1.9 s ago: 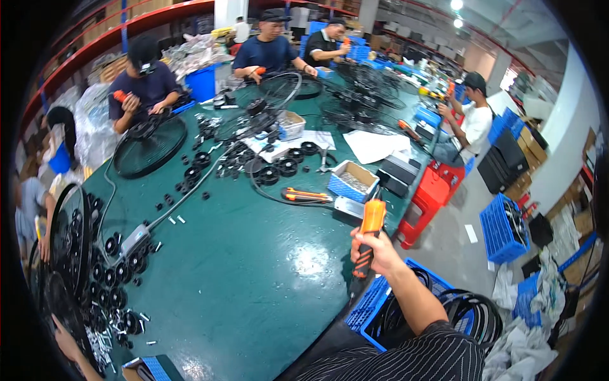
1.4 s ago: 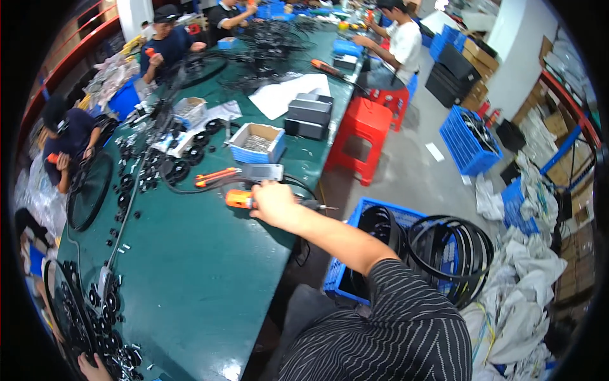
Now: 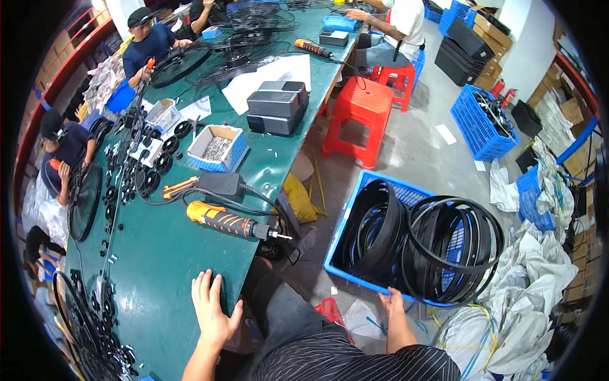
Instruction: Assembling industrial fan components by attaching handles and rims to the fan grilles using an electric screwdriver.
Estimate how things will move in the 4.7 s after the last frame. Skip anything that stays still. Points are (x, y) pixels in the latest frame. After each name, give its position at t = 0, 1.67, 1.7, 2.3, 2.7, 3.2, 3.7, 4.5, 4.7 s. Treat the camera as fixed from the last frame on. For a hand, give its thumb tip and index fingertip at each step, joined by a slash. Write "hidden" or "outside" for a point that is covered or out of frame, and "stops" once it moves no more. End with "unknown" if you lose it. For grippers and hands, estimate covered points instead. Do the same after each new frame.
black plastic fan rim: (455, 235) (455, 235) (455, 235) (455, 235) (455, 235) (456, 185) (442, 89) (168, 313) (184, 300)
red plastic stool: (332, 314) hidden hidden (314, 285) (262, 330) stops
right hand: (388, 288)/(386, 287) (320, 289)/(326, 294) (319, 288)/(324, 293) (307, 294)/(311, 297) (375, 221)/(377, 217) (436, 202)/(449, 201) (435, 110)/(453, 127) (219, 316)/(206, 299) (206, 245)/(197, 223)

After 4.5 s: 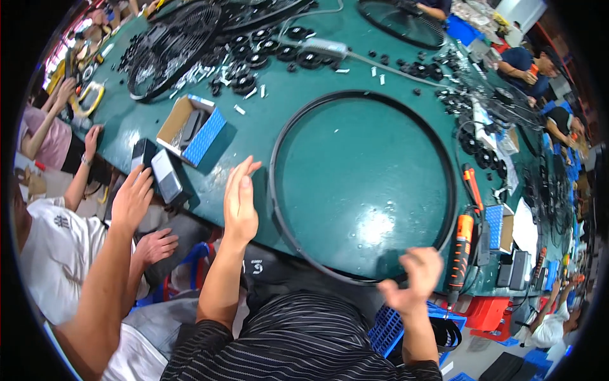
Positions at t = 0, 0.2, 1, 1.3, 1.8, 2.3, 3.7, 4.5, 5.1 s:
black plastic fan rim: (362, 187) (360, 190) (354, 192) (358, 176) (366, 189) (362, 197) (325, 150) (345, 181) (388, 161)
left hand: (246, 179)/(251, 160) (260, 182)/(257, 163) (245, 193)/(244, 160) (236, 194)/(232, 155) (235, 208)/(230, 161) (227, 222)/(220, 175) (255, 170)/(255, 172) (275, 210)/(278, 185) (317, 285)/(281, 197)
right hand: (385, 273)/(407, 261) (443, 243)/(460, 231) (445, 256)/(450, 234) (447, 261)/(452, 240) (465, 245)/(459, 229) (477, 241)/(467, 226) (455, 255)/(441, 252) (401, 273)/(395, 266) (416, 283)/(413, 263)

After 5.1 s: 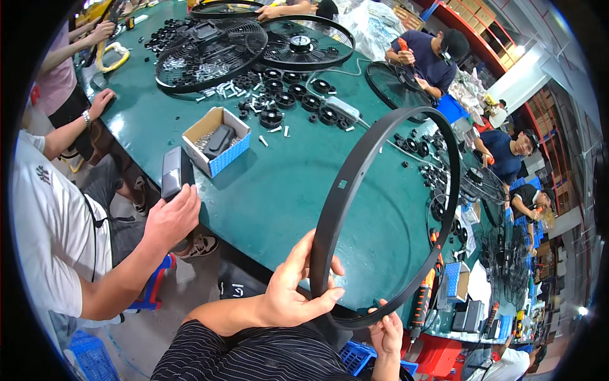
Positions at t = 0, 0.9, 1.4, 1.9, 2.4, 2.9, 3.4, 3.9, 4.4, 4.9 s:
black plastic fan rim: (385, 215) (347, 229) (346, 227) (346, 227) (347, 225) (344, 226) (342, 226) (341, 226) (340, 235) (341, 233)
left hand: (339, 297)/(324, 226) (287, 235)/(275, 201) (290, 235)/(277, 200) (291, 235)/(278, 201) (292, 237)/(279, 203) (290, 237)/(278, 202) (288, 239)/(278, 204) (284, 239)/(276, 202) (266, 233)/(259, 198) (197, 193)/(152, 151)
right hand: (388, 316)/(384, 301) (395, 303)/(393, 309) (401, 292)/(399, 305) (404, 292)/(400, 307) (410, 294)/(404, 310) (406, 294)/(403, 305) (406, 298)/(402, 306) (405, 303)/(400, 315) (398, 301)/(395, 312) (397, 299)/(393, 310)

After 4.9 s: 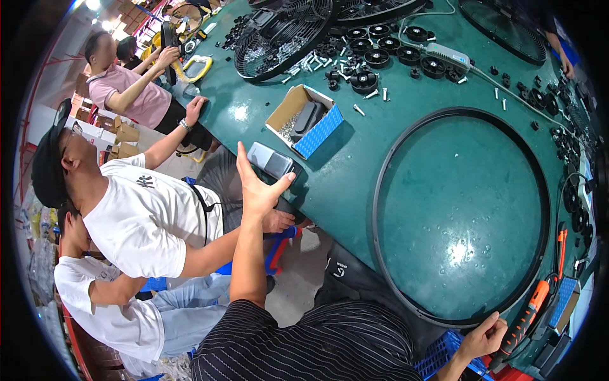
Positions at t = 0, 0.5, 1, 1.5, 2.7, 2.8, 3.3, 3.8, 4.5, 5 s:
black plastic fan rim: (461, 216) (464, 214) (466, 213) (467, 212) (471, 212) (474, 211) (475, 205) (459, 209) (472, 214) (470, 217)
dark grey power bank: (272, 163) (226, 184) (217, 214) (214, 217) (274, 162) stops
left hand: (292, 177)/(239, 145) (186, 208)/(231, 153) (180, 225)/(234, 179) (170, 235)/(232, 182) (298, 180)/(249, 146) (304, 179)/(245, 148) (380, 240)/(354, 192) (389, 240)/(366, 196) (385, 236)/(367, 199) (382, 238)/(373, 196)
right hand: (498, 315)/(489, 328) (501, 311)/(492, 322) (501, 310)/(493, 321) (502, 311)/(493, 322) (499, 311)/(494, 320) (500, 309)/(494, 321) (514, 291)/(527, 293) (522, 284)/(540, 277) (522, 290)/(531, 282) (514, 305)/(528, 292)

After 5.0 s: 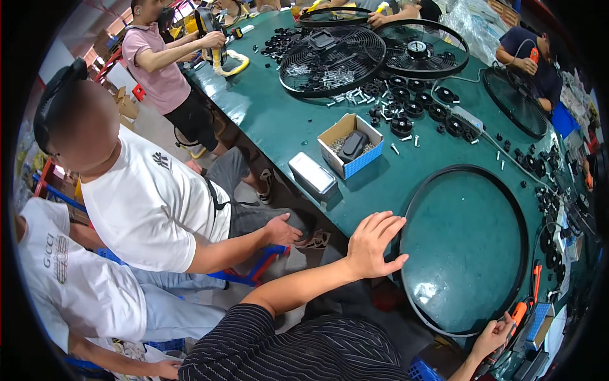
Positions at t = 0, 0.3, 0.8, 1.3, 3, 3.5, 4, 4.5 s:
black wire fan grille with motor housing and handle: hidden hidden hidden hidden hidden (517, 272) (494, 242) (463, 225)
left hand: (403, 256)/(404, 220) (401, 254)/(402, 219) (403, 252)/(403, 220) (391, 229)/(390, 201) (494, 218)/(508, 179) (421, 321)/(472, 237) (428, 305)/(457, 244) (407, 225)/(405, 199)
right hand: (496, 324)/(507, 313) (493, 319)/(503, 310) (489, 326)/(504, 311) (531, 352)/(541, 350) unknown

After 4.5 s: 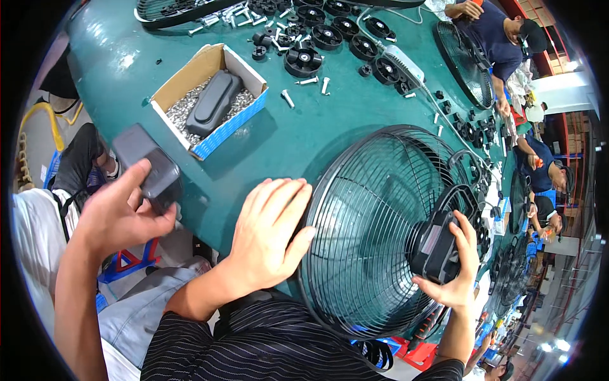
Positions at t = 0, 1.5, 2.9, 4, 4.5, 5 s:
orange and black electric screwdriver: (430, 322) (430, 322) (430, 322) (430, 322) (438, 312) (454, 348)
black plastic fan rim: (381, 233) (377, 237) (392, 238) (362, 222) stops
black wire fan grille with motor housing and handle: (395, 233) (389, 237) (407, 244) (372, 223) stops
left hand: (307, 232)/(304, 191) (310, 201)/(318, 161) unknown
right hand: (417, 278)/(451, 225) (444, 301)/(447, 283) (380, 330)/(420, 303) (416, 320)/(440, 311) (430, 325)/(446, 315) (456, 337)/(465, 330)

